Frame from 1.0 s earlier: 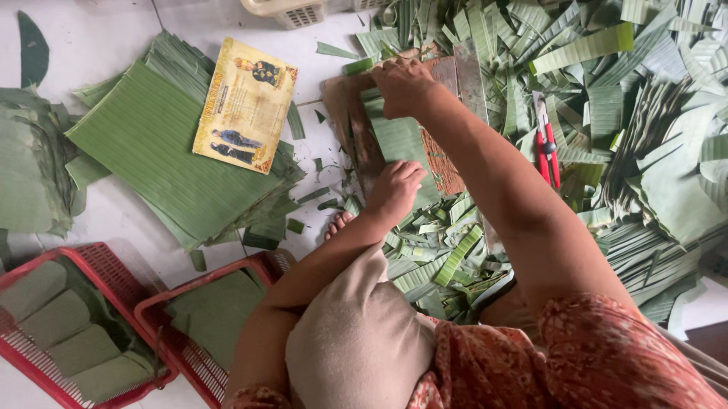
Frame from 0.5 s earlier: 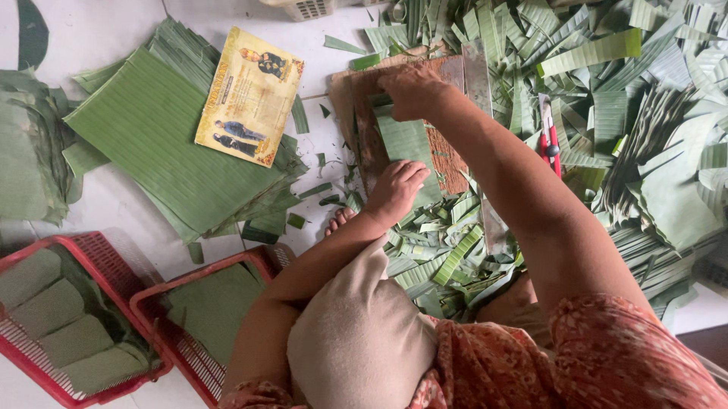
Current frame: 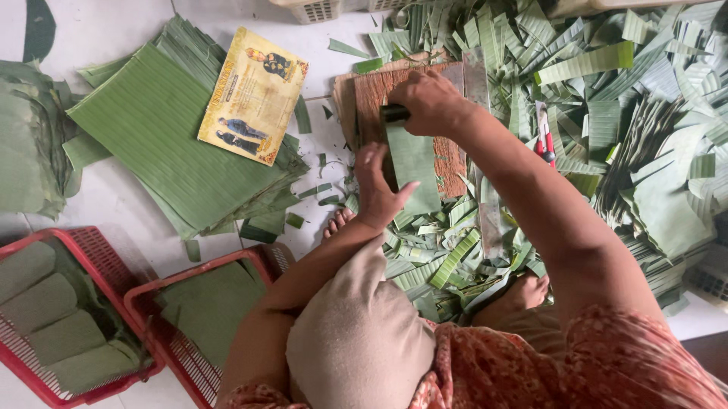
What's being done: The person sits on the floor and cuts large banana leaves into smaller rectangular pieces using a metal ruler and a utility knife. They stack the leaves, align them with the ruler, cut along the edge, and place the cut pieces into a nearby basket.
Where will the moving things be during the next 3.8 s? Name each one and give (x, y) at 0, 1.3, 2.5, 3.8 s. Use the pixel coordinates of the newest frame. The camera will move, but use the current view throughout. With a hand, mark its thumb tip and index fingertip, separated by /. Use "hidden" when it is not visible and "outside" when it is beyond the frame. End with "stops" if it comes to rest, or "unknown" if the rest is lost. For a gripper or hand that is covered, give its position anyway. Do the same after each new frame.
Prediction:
narrow stack of banana leaf pieces: (412, 161) (398, 132) (391, 120) (378, 123)
metal ruler: (482, 153) (482, 153) (482, 153) (420, 142)
left hand: (416, 185)/(385, 148) (363, 111)/(351, 62) (403, 144)/(393, 106) (394, 172)/(383, 99)
right hand: (411, 117)/(398, 111) (430, 155)/(439, 138) (420, 166)/(428, 161) (409, 199)/(425, 167)

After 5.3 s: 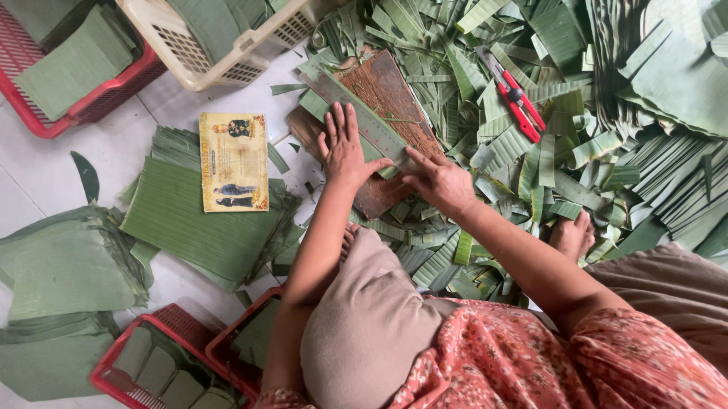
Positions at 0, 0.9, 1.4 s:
red utility knife: (513, 95) (411, 117) (362, 98)
right hand: (411, 178)/(413, 144) (412, 136)/(425, 125) (363, 114)/(375, 106)

